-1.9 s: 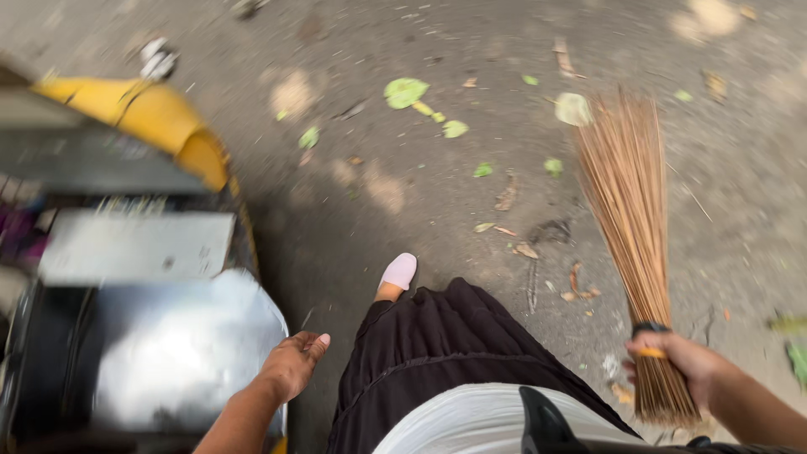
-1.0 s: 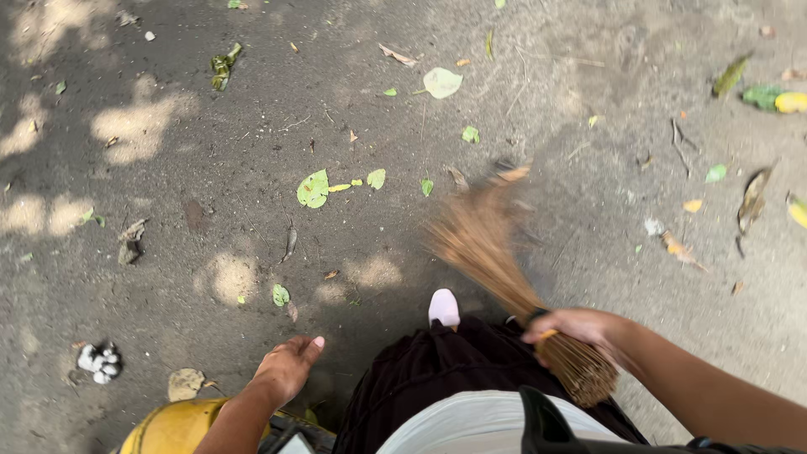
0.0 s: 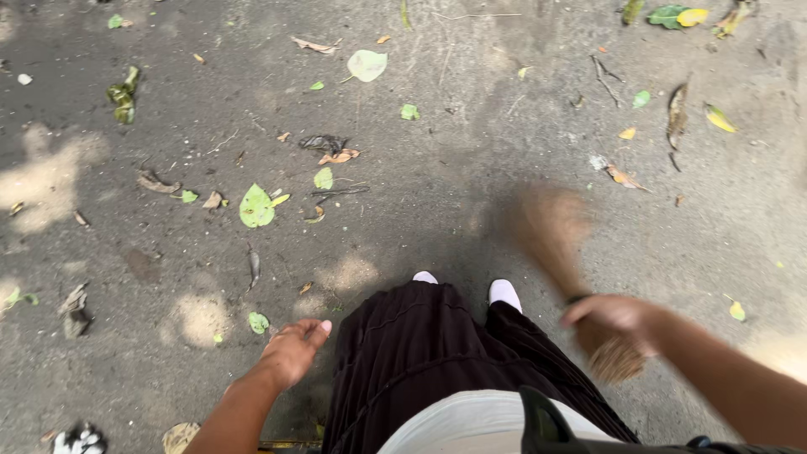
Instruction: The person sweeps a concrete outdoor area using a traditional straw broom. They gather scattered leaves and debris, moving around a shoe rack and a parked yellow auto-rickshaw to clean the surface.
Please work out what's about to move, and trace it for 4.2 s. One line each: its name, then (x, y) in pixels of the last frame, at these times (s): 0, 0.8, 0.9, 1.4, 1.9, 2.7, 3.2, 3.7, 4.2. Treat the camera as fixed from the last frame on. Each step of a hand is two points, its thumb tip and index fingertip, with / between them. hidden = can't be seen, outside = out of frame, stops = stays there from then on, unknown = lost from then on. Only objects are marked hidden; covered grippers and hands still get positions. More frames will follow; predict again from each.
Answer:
straw broom: (567, 275) (711, 243) (782, 261) (715, 227) (685, 115) (699, 110) (730, 25) outside outside
left hand: (326, 323)/(318, 328) (399, 227)/(383, 232) (420, 211)/(404, 217) (451, 168)/(427, 181) (513, 137)/(485, 147) (516, 42)/(487, 61) outside/(526, 9) outside/(523, 12) outside
right hand: (562, 322)/(585, 313) (728, 336)/(718, 333) (783, 342)/(777, 353) (709, 267)/(699, 278) (767, 224)/(742, 177) (728, 173)/(705, 149) (791, 119)/(792, 83) outside outside

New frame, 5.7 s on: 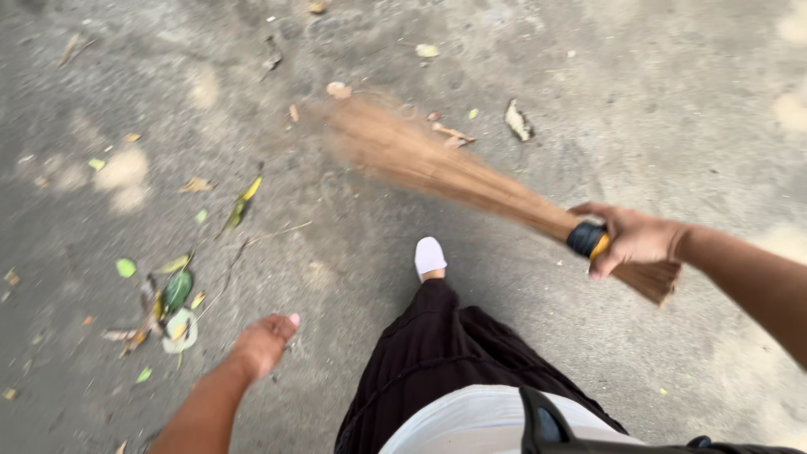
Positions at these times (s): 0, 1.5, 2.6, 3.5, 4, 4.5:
straw broom: (492, 192) (555, 28) outside outside outside (289, 2)
left hand: (299, 315)/(285, 320) (315, 144)/(304, 161) (334, 43)/(324, 71) (331, 34)/(319, 68) (273, 76)/(270, 106) (226, 107)/(227, 135)
right hand: (586, 280)/(565, 214) (584, 73)/(588, 68) (526, 5)/outside outside (473, 3)/outside outside

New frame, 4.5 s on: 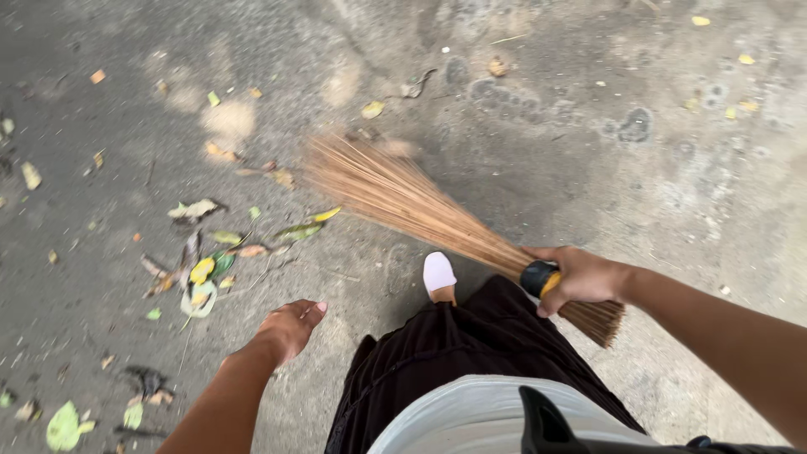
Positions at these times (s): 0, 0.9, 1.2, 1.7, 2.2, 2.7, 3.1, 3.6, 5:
straw broom: (456, 232) (483, 232) (668, 196) (718, 99) (459, 41) outside (333, 74) outside outside
left hand: (324, 305)/(312, 306) (345, 249)/(333, 251) (385, 195)/(370, 197) (377, 144)/(362, 157) (386, 120)/(369, 143) (357, 154)/(347, 175) (293, 202)/(293, 225) (255, 203)/(261, 226) (388, 66)/(409, 91)
right hand: (538, 318)/(523, 251) (574, 330)/(551, 273) (696, 272)/(692, 262) (714, 113)/(703, 134) (531, 52)/(513, 63) outside/(547, 0) (363, 82)/(374, 88) (295, 10)/(298, 15) outside

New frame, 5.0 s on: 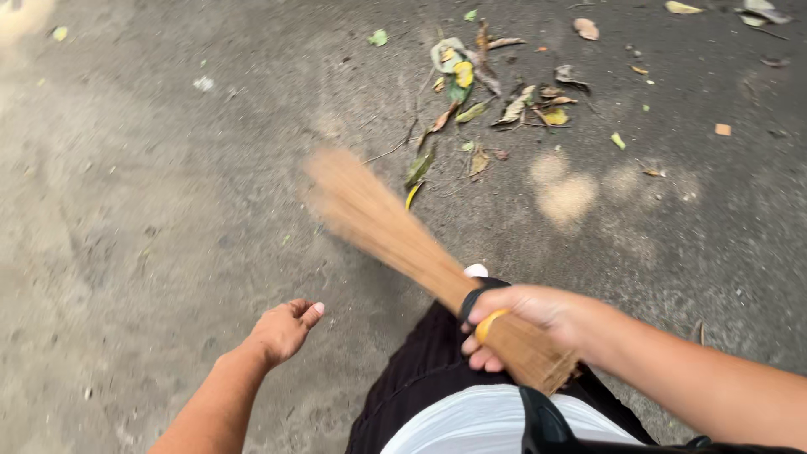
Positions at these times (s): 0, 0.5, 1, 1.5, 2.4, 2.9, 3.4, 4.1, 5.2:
straw broom: (426, 265) (534, 273) (552, 305) (601, 325) (592, 187) (670, 118) (721, 50) (737, 43) outside
left hand: (320, 307)/(307, 308) (309, 432)/(296, 425) outside/(310, 449) (389, 389)/(369, 385) (475, 311)/(448, 318) (465, 280)/(438, 291) (459, 205)/(433, 217) (448, 155)/(424, 167) (415, 111)/(394, 130)
right hand: (473, 316)/(472, 328) (568, 295)/(570, 308) (562, 357)/(559, 355) (654, 367)/(649, 367) (642, 216)/(622, 216) (708, 129)/(700, 150) (712, 95)/(702, 97) (715, 90)/(719, 89) outside/(717, 8)

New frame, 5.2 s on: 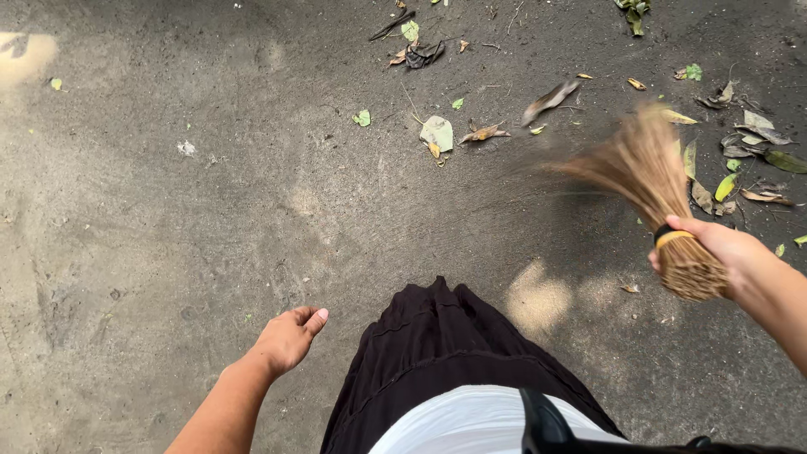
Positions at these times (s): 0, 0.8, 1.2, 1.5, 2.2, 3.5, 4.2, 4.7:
straw broom: (658, 202) (495, 188) (669, 61) (580, 30) (473, 59) outside outside outside
left hand: (326, 312)/(312, 313) (349, 263)/(332, 272) (372, 196)/(359, 208) (374, 190)/(355, 205) (348, 200)/(334, 221) (291, 8)/(281, 33) outside/(287, 5) outside
right hand: (667, 219)/(662, 232) (527, 211)/(525, 220) (650, 86)/(653, 102) (585, 75)/(581, 73) (510, 58)/(512, 83) outside outside outside

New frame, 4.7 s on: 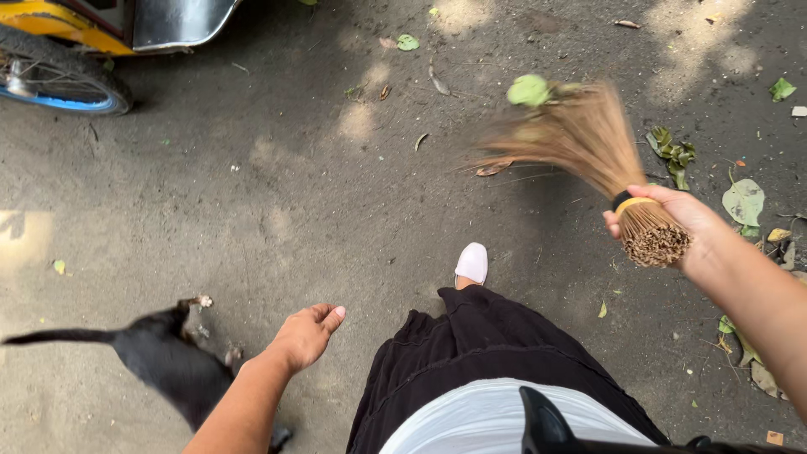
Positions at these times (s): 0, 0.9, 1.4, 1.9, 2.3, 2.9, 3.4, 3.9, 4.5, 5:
straw broom: (612, 170) (690, 219) (540, 146) (586, 118) (490, 47) (473, 23) outside outside outside outside
left hand: (342, 310)/(327, 309) (383, 235)/(368, 237) (369, 242)/(352, 248) (347, 232)/(332, 241) (339, 164)/(333, 178) (288, 145)/(278, 162) (295, 116)/(289, 135) (302, 58)/(294, 83) outside outside
right hand: (628, 185)/(615, 200) (735, 290)/(752, 266) (601, 218)/(591, 196) (599, 164)/(605, 154) (509, 102)/(514, 87) (498, 39)/(504, 65) outside outside outside outside

